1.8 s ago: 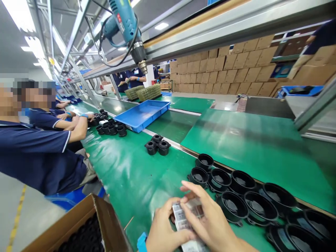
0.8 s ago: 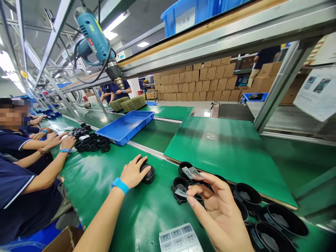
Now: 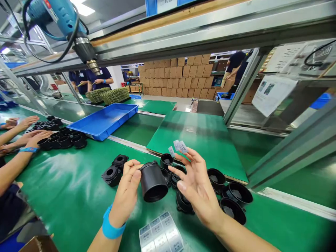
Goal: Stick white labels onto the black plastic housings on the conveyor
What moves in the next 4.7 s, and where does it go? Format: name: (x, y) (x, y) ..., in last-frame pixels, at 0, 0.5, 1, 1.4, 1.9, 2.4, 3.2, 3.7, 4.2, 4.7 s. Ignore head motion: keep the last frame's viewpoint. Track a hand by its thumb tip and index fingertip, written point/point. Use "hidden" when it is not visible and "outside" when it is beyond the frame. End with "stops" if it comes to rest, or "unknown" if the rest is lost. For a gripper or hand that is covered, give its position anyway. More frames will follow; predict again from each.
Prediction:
black plastic housing: (153, 182) (157, 198) (152, 177) (151, 179) (153, 184) (153, 184) (153, 183) (153, 182) (156, 186) (136, 168)
small white label: (171, 151) (157, 160) (176, 161) (169, 172) (157, 192) (156, 193) (158, 195) (159, 195) (164, 205) hidden
small white label: (177, 145) (163, 148) (186, 144) (171, 150) (163, 153) (163, 153) (162, 154) (161, 154) (167, 156) (179, 147)
small white label: (183, 147) (165, 154) (199, 143) (180, 147) (167, 151) (166, 154) (165, 154) (164, 155) (172, 159) (186, 147)
left hand: (137, 168)/(147, 171) (149, 176)/(155, 187) (145, 172)/(148, 166) (147, 179)/(146, 168) (147, 184)/(149, 172) (146, 185)/(148, 172) (149, 187)/(147, 172) (151, 189)/(147, 172) (150, 193)/(146, 179) (143, 171)/(128, 157)
right hand: (181, 177)/(186, 150) (159, 204)/(168, 155) (180, 168)/(198, 147) (174, 172)/(183, 149) (161, 192)/(171, 153) (161, 196)/(171, 155) (160, 198)/(170, 157) (160, 195)/(169, 156) (164, 193)/(173, 164) (178, 169)/(189, 151)

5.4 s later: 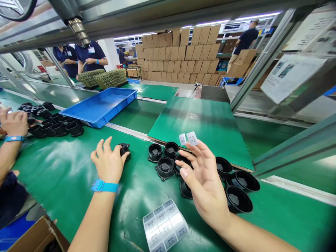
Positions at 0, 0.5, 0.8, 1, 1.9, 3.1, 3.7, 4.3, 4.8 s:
black plastic housing: (123, 152) (150, 175) (157, 184) (165, 167) (156, 168) (159, 171) stops
small white label: (183, 139) (169, 144) (158, 149) (178, 137) (178, 161) (164, 183) stops
small white label: (192, 138) (174, 142) (162, 147) (188, 135) (186, 141) (170, 149) stops
left hand: (126, 151)/(122, 150) (138, 156)/(146, 164) (155, 171)/(154, 174) unknown
right hand: (184, 164)/(196, 142) (171, 176)/(179, 145) (161, 202)/(167, 149) (165, 182)/(189, 140) (184, 160)/(191, 142) (168, 183)/(173, 150) stops

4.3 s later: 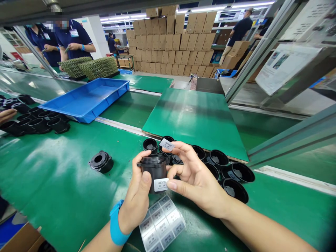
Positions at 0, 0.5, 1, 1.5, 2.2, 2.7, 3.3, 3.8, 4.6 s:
black plastic housing: (154, 172) (155, 172) (155, 172) (153, 173) (144, 162) (134, 152) (136, 143) stops
black plastic housing: (101, 162) (101, 162) (101, 162) (101, 162) (101, 162) (101, 162) (120, 162) (146, 184) (148, 165)
small white label: (161, 184) (160, 185) (161, 185) (158, 185) (143, 170) hidden hidden hidden hidden
small white label: (167, 145) (167, 147) (166, 148) (172, 145) (175, 139) (181, 138) (170, 142) (155, 147) (170, 164)
left hand: (144, 168)/(149, 153) (147, 171)/(150, 154) (149, 174)/(150, 154) (152, 173)/(148, 153) (153, 166)/(138, 151) (140, 158)/(133, 144) (112, 147)/(119, 146) (143, 160)/(153, 167) (139, 158)/(142, 153)
right hand: (166, 184)/(171, 147) (164, 184)/(171, 148) (163, 185)/(170, 149) (165, 190)/(175, 147) (158, 187)/(179, 143) (172, 174)/(186, 142) (168, 176)/(175, 144) (154, 206)/(157, 151) (176, 161)/(176, 163)

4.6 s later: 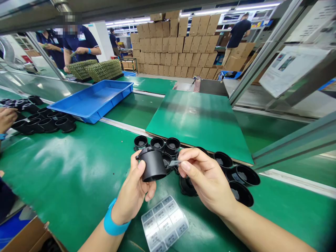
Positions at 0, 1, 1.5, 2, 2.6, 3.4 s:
black plastic housing: (153, 165) (156, 171) (156, 171) (157, 170) (156, 170) (161, 174)
small white label: (175, 163) (162, 181) (162, 181) (162, 181) (163, 180) (165, 186)
left hand: (144, 158)/(146, 152) (149, 167)/(149, 153) (150, 167)/(149, 154) (152, 168)/(150, 153) (154, 170)/(146, 152) (147, 172)/(144, 154)
right hand: (181, 161)/(181, 163) (165, 181)/(171, 159) (166, 182)/(173, 161) (166, 183)/(173, 161) (171, 177)/(177, 157) (177, 165)/(169, 149)

